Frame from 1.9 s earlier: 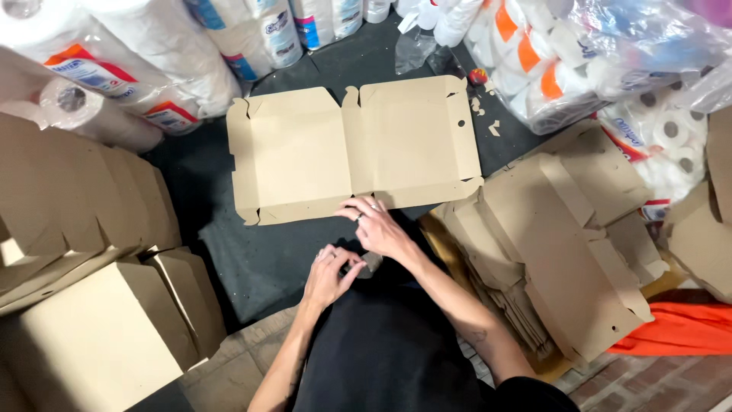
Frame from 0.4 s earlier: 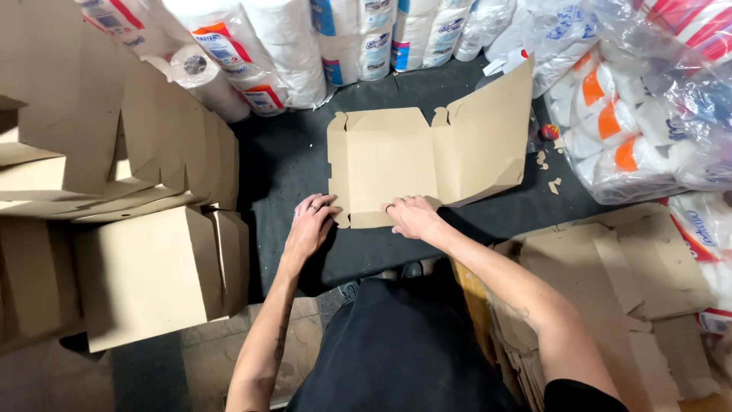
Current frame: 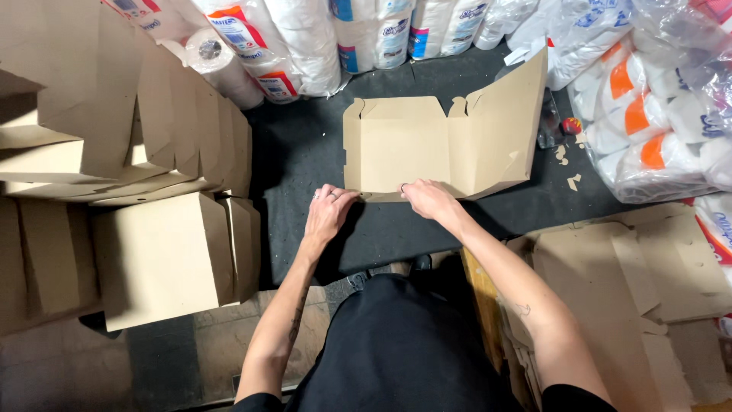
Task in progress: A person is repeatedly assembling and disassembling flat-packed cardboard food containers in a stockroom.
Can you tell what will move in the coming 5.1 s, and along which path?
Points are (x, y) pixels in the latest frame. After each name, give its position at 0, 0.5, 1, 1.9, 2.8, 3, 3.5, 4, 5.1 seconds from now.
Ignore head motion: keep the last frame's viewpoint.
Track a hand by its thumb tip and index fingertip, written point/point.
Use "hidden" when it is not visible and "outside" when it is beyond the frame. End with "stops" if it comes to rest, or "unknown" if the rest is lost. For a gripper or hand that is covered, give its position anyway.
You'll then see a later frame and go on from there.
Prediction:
brown cardboard food box: (446, 143) (448, 150) (466, 172) (445, 157) (454, 161) (455, 157) (451, 154) (442, 152) (442, 133)
left hand: (355, 200)/(356, 197) (349, 185)/(353, 182) (385, 187)/(405, 189) (466, 213)/(460, 211) (398, 217)/(407, 210) (393, 215)/(406, 199) (409, 187)/(408, 190) (418, 193)/(416, 198) (411, 233)/(410, 229)
right hand: (402, 195)/(410, 204) (414, 211)/(416, 219) (486, 236)/(484, 237) (524, 258)/(521, 254) (488, 233)/(482, 217) (442, 217)/(440, 213) (445, 206)/(448, 206) (445, 203)/(447, 205) (415, 243)/(420, 229)

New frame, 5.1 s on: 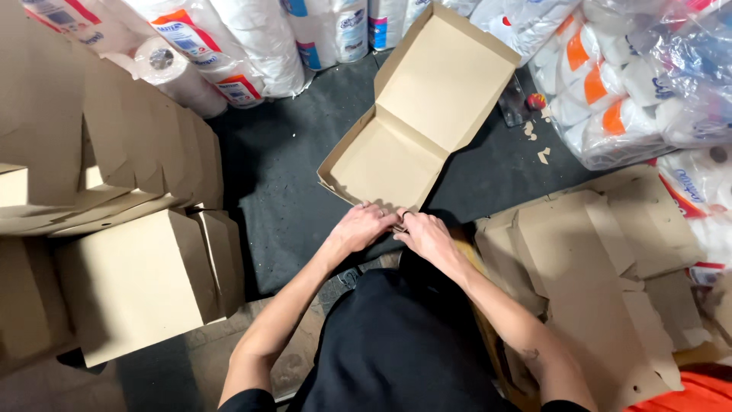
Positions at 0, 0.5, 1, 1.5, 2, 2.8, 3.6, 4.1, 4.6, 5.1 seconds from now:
brown cardboard food box: (412, 126) (411, 122) (404, 119) (407, 120) (409, 118) (410, 118) (412, 175) (410, 177) (409, 181) (346, 203)
left hand: (393, 228)/(391, 224) (391, 209)/(385, 209) (398, 204)/(393, 209) (357, 214)/(361, 210) (345, 218)/(354, 215) (359, 210)/(362, 206) (323, 187)/(343, 189) (377, 202)/(359, 200) (376, 206)/(356, 207) (297, 271)/(252, 251)
right hand: (398, 238)/(402, 223) (421, 221)/(428, 220) (425, 216)/(428, 215) (442, 217)/(443, 218) (447, 217)/(451, 218) (385, 215)/(385, 213) (481, 183)/(464, 184) (449, 196)/(458, 194) (440, 200)/(457, 202) (381, 246)/(382, 212)

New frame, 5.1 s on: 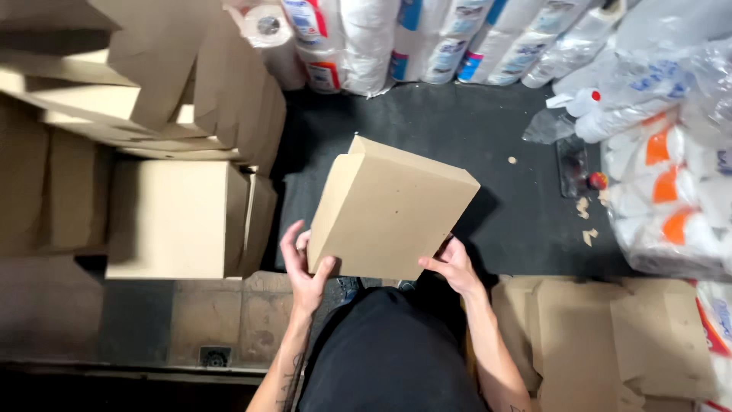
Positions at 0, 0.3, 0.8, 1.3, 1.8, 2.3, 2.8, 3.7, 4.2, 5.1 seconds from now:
brown cardboard food box: (391, 209) (225, 224) (159, 213) stops
brown cardboard food box: (583, 349) (583, 349) (583, 349) (583, 349) (645, 402) outside outside outside outside outside
left hand: (332, 258)/(297, 224) (164, 301)/(110, 328) (223, 254)/(191, 239) (368, 247)/(357, 216) (411, 290)/(419, 262) (414, 283)/(418, 260) (502, 335)/(505, 329) (558, 348)/(548, 342) (547, 327)/(530, 339) (511, 339)/(510, 327)
right hand: (414, 262)/(424, 231) (297, 268)/(301, 243) (316, 294)/(309, 280) (479, 281)/(480, 293) (540, 346)/(556, 345) (570, 360)/(564, 362) (561, 355)/(570, 360) (558, 359)/(573, 359) (549, 345)/(547, 338) outside

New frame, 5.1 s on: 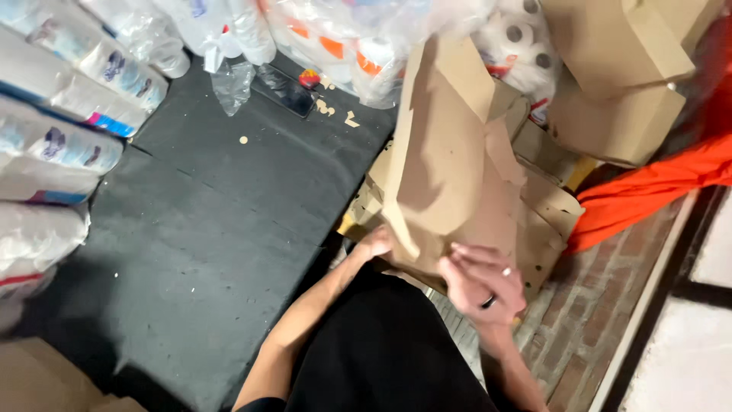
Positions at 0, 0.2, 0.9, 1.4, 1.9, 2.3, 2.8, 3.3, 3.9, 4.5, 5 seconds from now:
brown cardboard food box: (457, 166) (279, 235) (173, 268) (183, 258) (164, 263) (166, 249) (143, 256) (136, 258) (192, 256) (160, 230) (187, 221)
left hand: (397, 243)/(392, 231) (373, 252)/(368, 242) (275, 322)/(273, 312) (248, 271)/(248, 267) (246, 266)/(242, 252) (233, 318)/(206, 299) (177, 327)/(178, 321) (188, 307)/(179, 306) (162, 268)/(180, 250) (275, 235)/(266, 231) (274, 230)/(270, 229)
right hand: (440, 259)/(458, 265) (296, 329)/(291, 332) (280, 296)/(246, 288) (285, 244)/(275, 234) (261, 254)/(243, 246) (259, 230)/(228, 220) (204, 282)/(218, 281) (208, 285)/(220, 287) (294, 296)/(302, 294) (319, 255)/(307, 229) (327, 223)/(320, 222)

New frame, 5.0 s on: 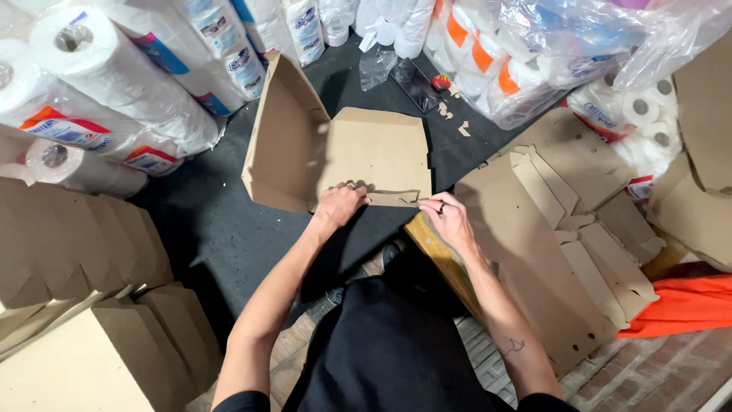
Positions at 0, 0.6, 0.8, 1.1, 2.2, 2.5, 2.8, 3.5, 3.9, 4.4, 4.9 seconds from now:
brown cardboard food box: (332, 154) (338, 155) (343, 157) (343, 161) (320, 139) (314, 132) (320, 131) (318, 134) (313, 134) (305, 145) (325, 191)
left hand: (368, 199)/(363, 198) (333, 225)/(334, 206) (328, 212)/(328, 213) (332, 213)/(329, 220) (312, 245)/(319, 239) (358, 227)/(353, 216) (296, 226)/(305, 220) (284, 223)/(280, 225) (286, 228)/(286, 226) (298, 250)/(297, 252) (289, 245)/(293, 238)
right hand: (422, 208)/(417, 205) (439, 193)/(433, 187) (432, 191)/(421, 181) (362, 208)/(363, 206) (363, 185)/(354, 183) (363, 229)/(371, 223) (369, 223)/(364, 203) (367, 223)/(361, 206) (368, 225)/(363, 207) (360, 161)/(364, 130) (390, 157)/(385, 156)

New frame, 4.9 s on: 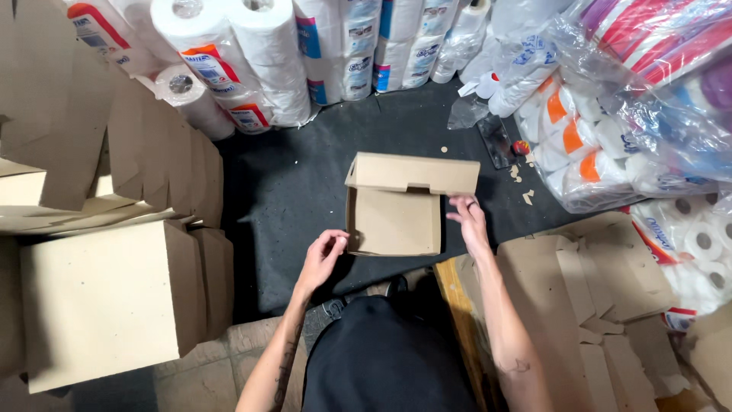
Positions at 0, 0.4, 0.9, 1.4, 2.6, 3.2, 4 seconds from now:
brown cardboard food box: (403, 204) (395, 211) (387, 214) (294, 249) (145, 270) (114, 288) (149, 277)
left hand: (344, 239)/(349, 235) (352, 230)/(344, 236) (358, 248)/(342, 242) (296, 314)/(233, 298) (329, 258)/(322, 256) (62, 339)/outside (167, 318)/(116, 293)
right hand: (461, 197)/(454, 195) (440, 233)/(449, 226) (426, 245)/(436, 236) (361, 285)/(361, 238) (416, 308)/(417, 307) (368, 307)/(365, 307) (371, 306)/(367, 304)

